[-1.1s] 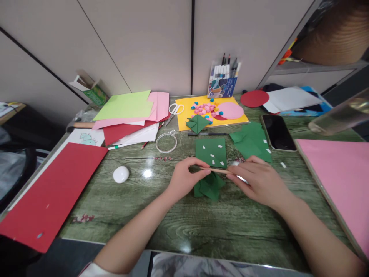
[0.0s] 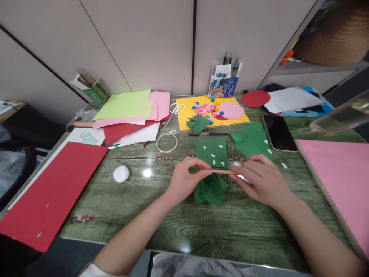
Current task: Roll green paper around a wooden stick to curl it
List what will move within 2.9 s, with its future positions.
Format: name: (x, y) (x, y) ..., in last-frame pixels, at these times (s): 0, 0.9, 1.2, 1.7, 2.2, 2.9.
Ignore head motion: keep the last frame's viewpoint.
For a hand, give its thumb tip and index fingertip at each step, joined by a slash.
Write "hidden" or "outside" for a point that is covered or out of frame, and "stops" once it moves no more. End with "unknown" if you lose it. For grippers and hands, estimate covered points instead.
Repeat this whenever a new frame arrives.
folded green paper flower: (210, 189) (210, 181) (210, 182) stops
right hand: (234, 176)/(232, 173) (233, 175)/(232, 171) (233, 174)/(231, 170) (231, 171)/(227, 167) stops

